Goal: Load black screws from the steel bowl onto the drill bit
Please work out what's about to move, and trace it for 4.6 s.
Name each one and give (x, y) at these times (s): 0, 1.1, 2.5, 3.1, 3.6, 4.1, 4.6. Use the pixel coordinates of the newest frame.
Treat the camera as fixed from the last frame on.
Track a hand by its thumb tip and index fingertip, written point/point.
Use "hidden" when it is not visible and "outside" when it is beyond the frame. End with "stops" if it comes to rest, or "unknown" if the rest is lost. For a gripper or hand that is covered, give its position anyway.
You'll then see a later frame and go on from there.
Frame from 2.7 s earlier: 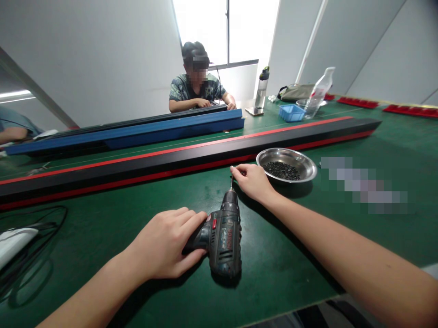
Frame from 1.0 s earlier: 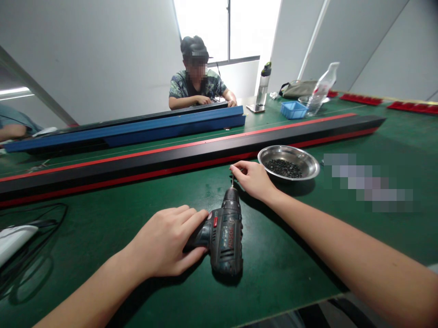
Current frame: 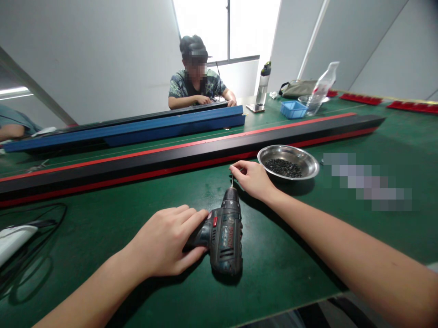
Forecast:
black cordless drill: (224, 235) (224, 234) (220, 212) stops
small black screw: (232, 174) (232, 174) (214, 164) stops
left hand: (202, 245)/(209, 219) (202, 244)/(209, 218) (202, 224)/(201, 205) stops

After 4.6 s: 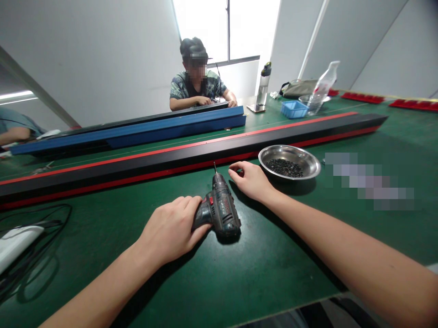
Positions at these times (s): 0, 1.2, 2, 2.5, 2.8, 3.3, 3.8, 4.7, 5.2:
black cordless drill: (222, 210) (221, 210) (220, 212) (223, 221) stops
left hand: (205, 221)/(202, 206) (205, 221)/(202, 205) (203, 225)/(202, 207) (204, 232)/(207, 210) stops
right hand: (230, 171)/(228, 170) (230, 172)/(227, 170) (264, 147)/(269, 151) (261, 158)/(272, 169) (262, 159)/(270, 170) (261, 158)/(270, 169) (265, 161)/(268, 163) stops

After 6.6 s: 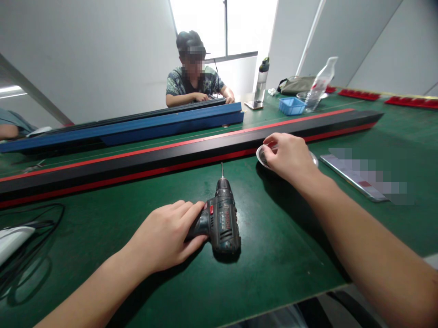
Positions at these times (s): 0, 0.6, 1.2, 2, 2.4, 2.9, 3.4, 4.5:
black cordless drill: (222, 220) (222, 221) (222, 221) (222, 220) (222, 221) (221, 221) (220, 221) (223, 231)
small black screw: hidden (262, 146) (249, 154) (242, 162) (242, 165) (233, 174) (231, 173) (230, 171)
right hand: (265, 147)/(263, 146) (266, 145)/(265, 131) (252, 153)/(248, 141) (244, 160)/(241, 150) (243, 162)/(240, 152) (234, 170)/(230, 161) stops

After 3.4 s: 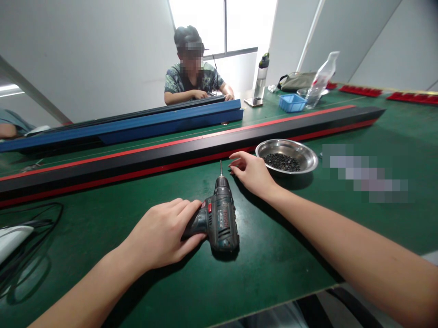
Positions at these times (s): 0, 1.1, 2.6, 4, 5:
black cordless drill: (220, 219) (222, 229) stops

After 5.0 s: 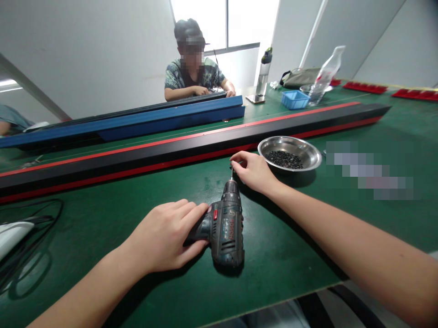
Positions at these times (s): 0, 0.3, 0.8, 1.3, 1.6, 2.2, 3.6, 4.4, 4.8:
black cordless drill: (226, 226) (226, 226) (226, 225) (223, 213) (220, 207) (219, 205) (220, 205) (221, 211) (221, 211)
small black screw: (232, 167) (232, 168) (232, 166) (220, 161) (213, 160) (213, 158) (213, 159) (218, 159) (218, 159)
left hand: (203, 237)/(208, 213) (203, 238)/(208, 213) (204, 237)/(209, 211) (204, 227)/(204, 204) (203, 222)/(200, 201) (203, 219)/(199, 201) (202, 220)/(200, 201) (202, 225)/(202, 205) (202, 225)/(202, 204)
right hand: (234, 163)/(229, 162) (233, 163)/(228, 164) (233, 162)/(229, 159) (234, 163)/(230, 158) (233, 165)/(229, 160) (233, 165)/(229, 160) (235, 161)/(230, 158) (262, 145)/(274, 153) (255, 154)/(271, 165)

